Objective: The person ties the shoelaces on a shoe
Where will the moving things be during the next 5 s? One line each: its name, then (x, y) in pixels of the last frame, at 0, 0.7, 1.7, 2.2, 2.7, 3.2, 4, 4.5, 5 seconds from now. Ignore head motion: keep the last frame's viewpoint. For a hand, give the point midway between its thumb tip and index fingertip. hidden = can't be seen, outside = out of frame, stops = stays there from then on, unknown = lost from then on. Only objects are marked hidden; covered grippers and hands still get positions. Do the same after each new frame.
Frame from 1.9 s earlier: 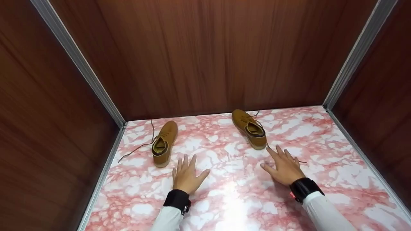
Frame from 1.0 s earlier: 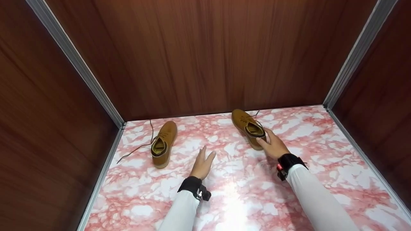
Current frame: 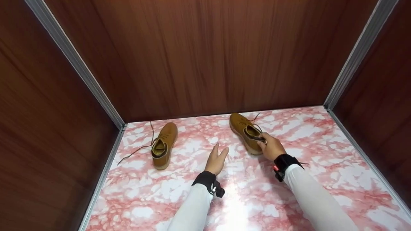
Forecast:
tan suede shoe: (247, 133) (236, 149) (229, 161) stops
brown shoelace: (249, 124) (240, 138) (239, 154) stops
left hand: (226, 143) (225, 144) (228, 153) (227, 155) (227, 155) (227, 155) (225, 152) (225, 153) (222, 150)
right hand: (261, 139) (247, 156) (237, 177) (237, 173) (249, 163) (253, 162) (261, 161) (264, 165) (266, 161)

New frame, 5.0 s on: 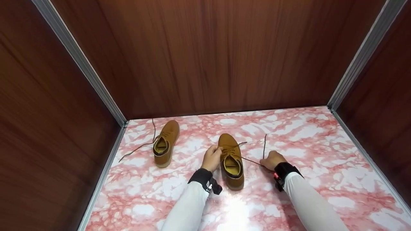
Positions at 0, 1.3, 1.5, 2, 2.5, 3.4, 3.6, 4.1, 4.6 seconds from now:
brown shoelace: (240, 157) (239, 156) (239, 156) (241, 155) (241, 151) (239, 142) (236, 140) (239, 143) (237, 143)
left hand: (224, 149) (213, 140) (214, 139) (228, 131) (233, 138) (240, 143) (241, 143) (236, 142) (232, 139)
right hand: (268, 161) (269, 157) (270, 150) (265, 138) (269, 135) (245, 121) (238, 122) (250, 125) (251, 143)

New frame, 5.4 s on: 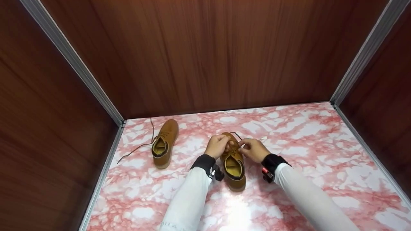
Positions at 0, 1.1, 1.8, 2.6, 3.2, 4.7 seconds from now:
right hand: (241, 147) (252, 144) (253, 143) (247, 140) (238, 139) (242, 147)

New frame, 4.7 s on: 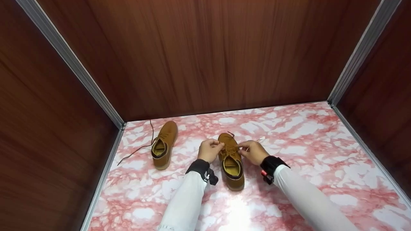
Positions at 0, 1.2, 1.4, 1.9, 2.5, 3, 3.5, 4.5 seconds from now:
left hand: (226, 143) (225, 143) (225, 142) (225, 143) (229, 139) (224, 135) (217, 128) (211, 127)
right hand: (240, 147) (253, 138) (253, 136) (248, 132) (248, 129) (244, 131) (246, 131) (250, 126)

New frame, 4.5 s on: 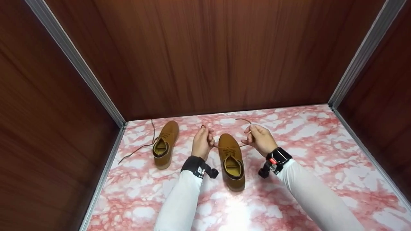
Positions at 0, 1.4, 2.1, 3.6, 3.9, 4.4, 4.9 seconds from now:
left hand: (213, 127) (204, 140) (206, 143) (209, 145) (211, 148) stops
right hand: (251, 126) (265, 133) (263, 136) stops

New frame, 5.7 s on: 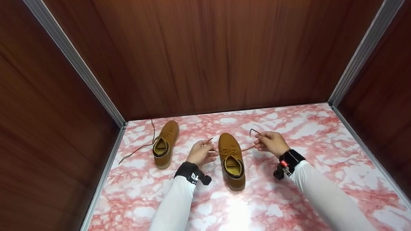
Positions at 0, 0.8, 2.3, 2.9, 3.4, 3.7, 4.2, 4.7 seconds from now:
brown shoelace: (232, 153) (232, 153) (223, 151) stops
left hand: (216, 141) (222, 143) (221, 145) (224, 145) (219, 144) (215, 142) (219, 141) (220, 144)
right hand: (259, 135) (259, 134) (231, 150) (230, 156) (232, 150) (235, 150) stops

